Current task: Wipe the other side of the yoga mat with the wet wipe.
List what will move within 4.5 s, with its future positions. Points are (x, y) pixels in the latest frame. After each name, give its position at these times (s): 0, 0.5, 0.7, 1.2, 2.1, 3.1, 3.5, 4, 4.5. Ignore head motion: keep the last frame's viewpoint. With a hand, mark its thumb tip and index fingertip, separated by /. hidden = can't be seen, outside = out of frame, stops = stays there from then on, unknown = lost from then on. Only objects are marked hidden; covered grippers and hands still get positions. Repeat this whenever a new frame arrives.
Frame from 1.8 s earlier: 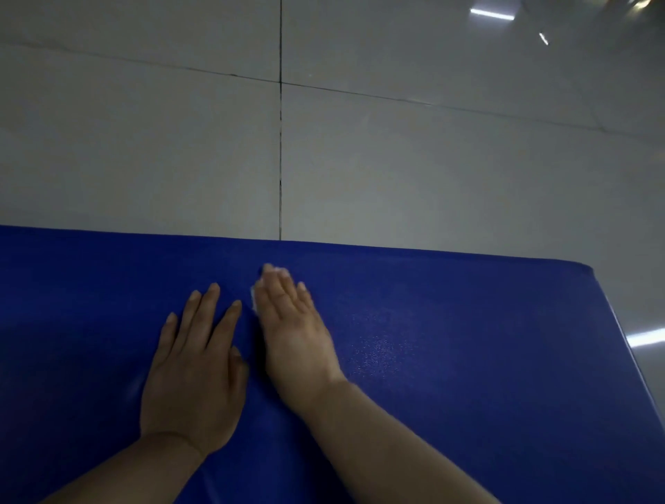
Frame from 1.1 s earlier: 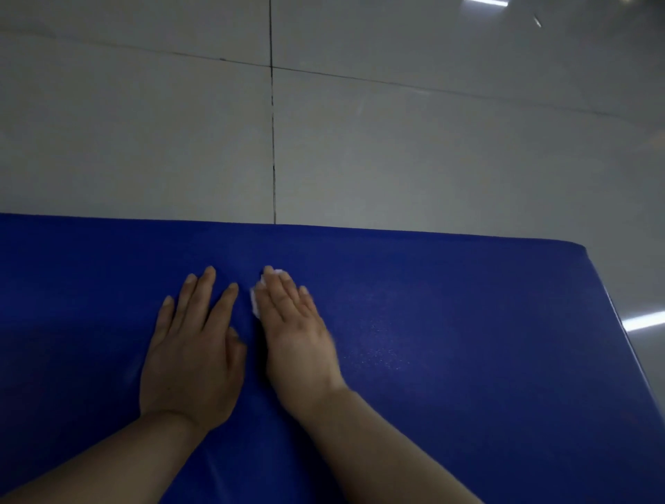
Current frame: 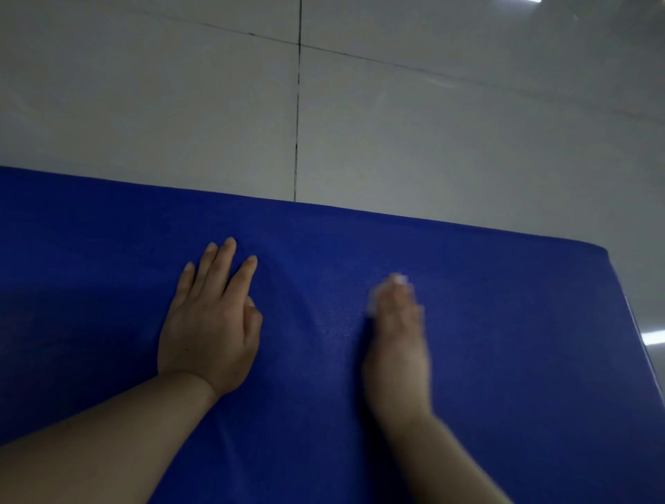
white wet wipe: (389, 295) (521, 340) (435, 340) (436, 340) (457, 379) (500, 410) (252, 463) (367, 449) (552, 486)
left hand: (246, 296)/(245, 258) (247, 296)/(246, 255) (247, 295)/(246, 256) (252, 298)/(248, 251) (235, 400)/(235, 340) (200, 492)/(216, 435) (191, 503)/(215, 439) (196, 493)/(217, 440) outside/(214, 442)
right hand: (377, 326)/(377, 277) (523, 380)/(528, 324) (436, 387)/(433, 331) (437, 375)/(435, 328) (473, 432)/(463, 367) (507, 460)/(512, 395) outside/(250, 453) outside/(368, 437) outside/(560, 469)

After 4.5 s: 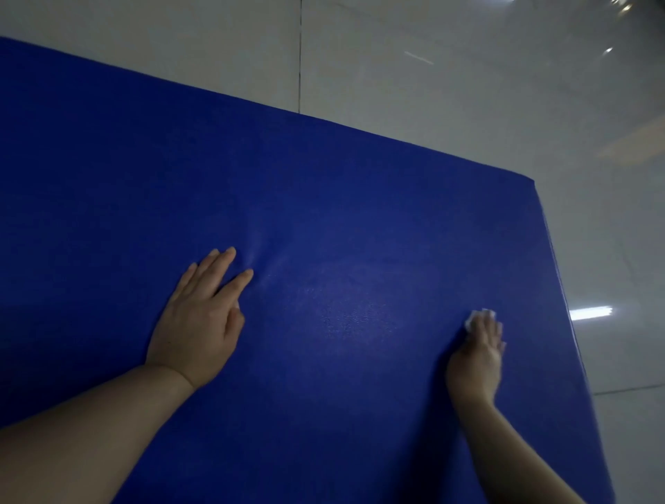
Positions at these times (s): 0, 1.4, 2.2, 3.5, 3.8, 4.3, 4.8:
white wet wipe: (478, 321) (415, 346) (315, 375) (282, 414) (439, 370) (435, 370) (511, 435)
left hand: (233, 301)/(243, 273) (230, 340)/(238, 307) (226, 342)/(235, 306) (228, 379)/(241, 341) (229, 378)/(242, 344) (235, 374)/(245, 327) (227, 383)/(241, 346)
right hand: (476, 358)/(485, 311) (424, 397)/(421, 340) (316, 425)/(312, 369) (302, 458)/(283, 402) (447, 416)/(443, 361) (435, 412)/(436, 365) (499, 437)/(480, 412)

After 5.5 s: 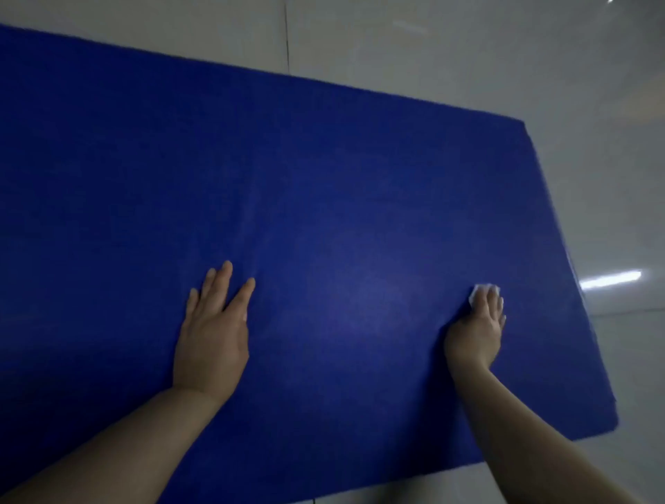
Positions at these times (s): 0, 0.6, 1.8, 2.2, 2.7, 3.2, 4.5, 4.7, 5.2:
white wet wipe: (483, 294) (496, 290) (465, 346) (225, 473) (483, 383) (455, 363) (555, 344) (408, 358) (565, 312)
left hand: (239, 308)/(246, 276) (242, 311)/(246, 274) (245, 364)/(250, 324) (252, 353)/(261, 315) (308, 350)/(320, 313) (336, 346)/(353, 310) (358, 318)/(360, 289) stops
right hand: (476, 325)/(486, 285) (494, 326)/(500, 283) (462, 379)/(472, 330) (248, 481)/(219, 436) (484, 414)/(484, 373) (454, 397)/(453, 353) (547, 370)/(554, 339) (425, 396)/(405, 353) (554, 337)/(563, 306)

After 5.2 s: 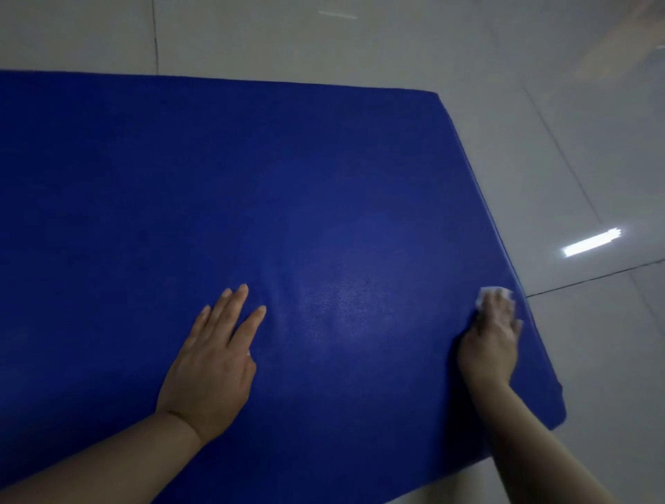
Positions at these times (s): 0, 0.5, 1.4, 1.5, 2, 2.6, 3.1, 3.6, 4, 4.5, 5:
white wet wipe: (494, 297) (405, 302) (439, 202) (386, 204) (348, 159) (381, 140) (396, 140) (426, 112) (342, 91) (288, 88) (362, 96)
left hand: (242, 347)/(253, 313) (279, 237)/(271, 201) (278, 239)/(274, 219) (278, 229)/(274, 219) (277, 228)/(272, 224) (277, 225)/(276, 220) (255, 154)/(253, 143) (254, 157)/(257, 146) stops
right hand: (485, 328)/(493, 291) (410, 328)/(406, 291) (437, 223)/(435, 192) (393, 227)/(382, 199) (358, 178)/(345, 154) (381, 158)/(378, 134) (398, 155)/(399, 129) (425, 125)/(423, 110) (353, 103)/(342, 76) (298, 103)/(284, 76) (367, 108)/(360, 87)

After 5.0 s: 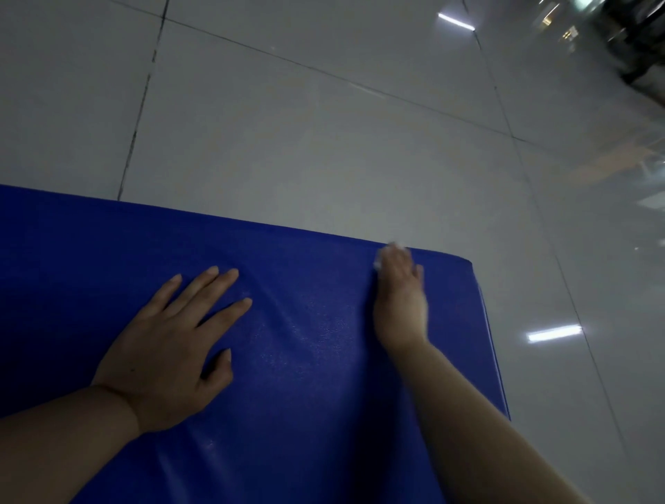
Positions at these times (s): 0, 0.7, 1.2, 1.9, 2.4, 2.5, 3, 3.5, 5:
white wet wipe: (389, 257) (493, 388) (495, 388) outside (523, 474) (508, 428) hidden hidden (323, 207)
left hand: (228, 351)/(241, 307) (220, 342)/(241, 292) outside/(294, 440) outside/(299, 449) outside/(301, 455) outside/(299, 453) (281, 331)/(269, 284) (285, 338)/(279, 296) (330, 232)/(338, 203)
right hand: (391, 276)/(387, 243) (483, 406)/(497, 376) (492, 402)/(501, 376) outside (534, 487)/(512, 475) (523, 437)/(500, 430) (510, 386)/(492, 380) (485, 286)/(468, 297) (304, 315)/(350, 296)

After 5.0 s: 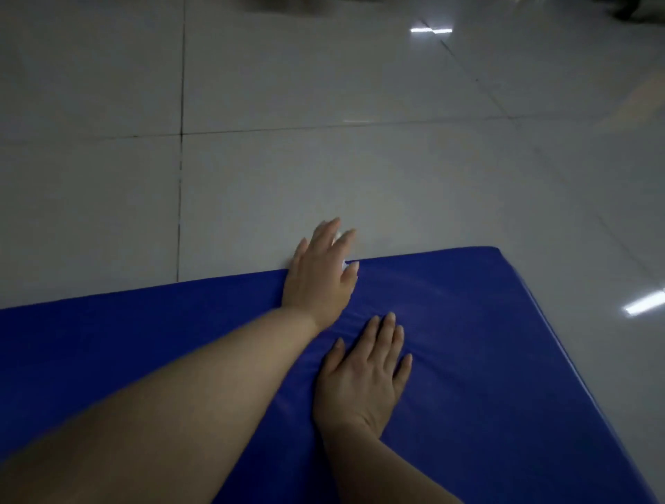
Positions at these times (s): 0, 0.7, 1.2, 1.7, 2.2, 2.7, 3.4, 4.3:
white wet wipe: (337, 240) (305, 285) (137, 303) (152, 284) outside outside outside outside
left hand: (348, 260)/(349, 232) (308, 268)/(304, 287) (132, 296)/(140, 298) (142, 292)/(156, 275) outside outside outside outside
right hand: (345, 338)/(383, 311) (345, 337)/(385, 313) (344, 334)/(382, 310) (59, 377)/(54, 366) (45, 374)/(57, 386) outside outside outside

